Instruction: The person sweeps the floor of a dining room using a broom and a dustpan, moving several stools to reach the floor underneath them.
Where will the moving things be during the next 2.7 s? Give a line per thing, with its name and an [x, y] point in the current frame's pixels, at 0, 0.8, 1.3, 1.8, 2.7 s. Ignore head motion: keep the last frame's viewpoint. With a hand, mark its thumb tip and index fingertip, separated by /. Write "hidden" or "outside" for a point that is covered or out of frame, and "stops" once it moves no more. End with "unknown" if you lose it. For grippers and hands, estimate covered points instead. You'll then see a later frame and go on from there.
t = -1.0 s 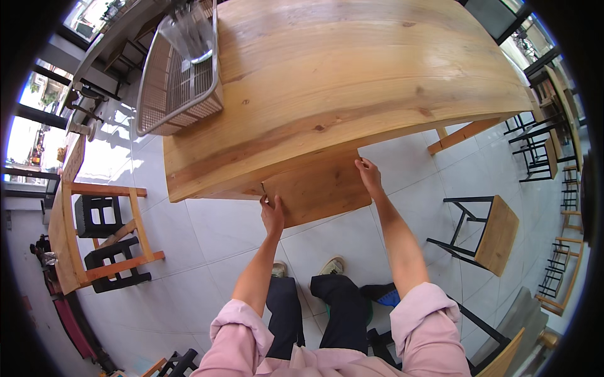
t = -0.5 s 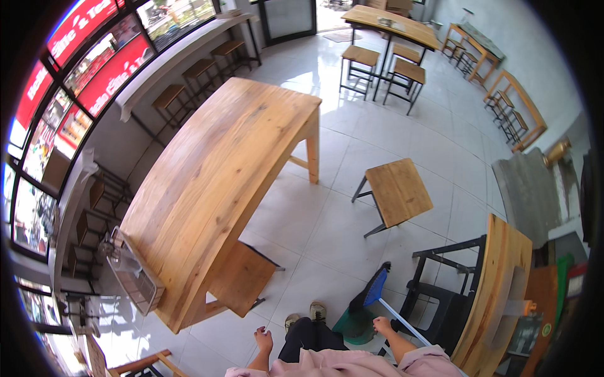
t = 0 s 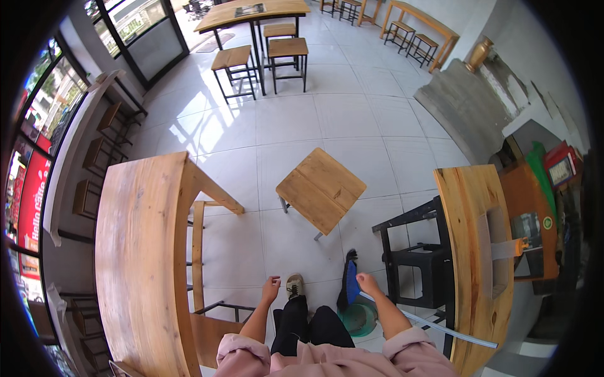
wooden stool with black metal legs: [321, 190] [322, 191] [285, 217] [230, 265] [228, 264]
left hand: [278, 280]/[277, 277] [306, 213]/[302, 219] [273, 243]/[273, 249] [228, 295]/[233, 295] [231, 301]/[234, 304]
right hand: [357, 277]/[357, 277] [345, 179]/[351, 181] [310, 194]/[319, 195] [237, 236]/[249, 234] [258, 223]/[267, 223]

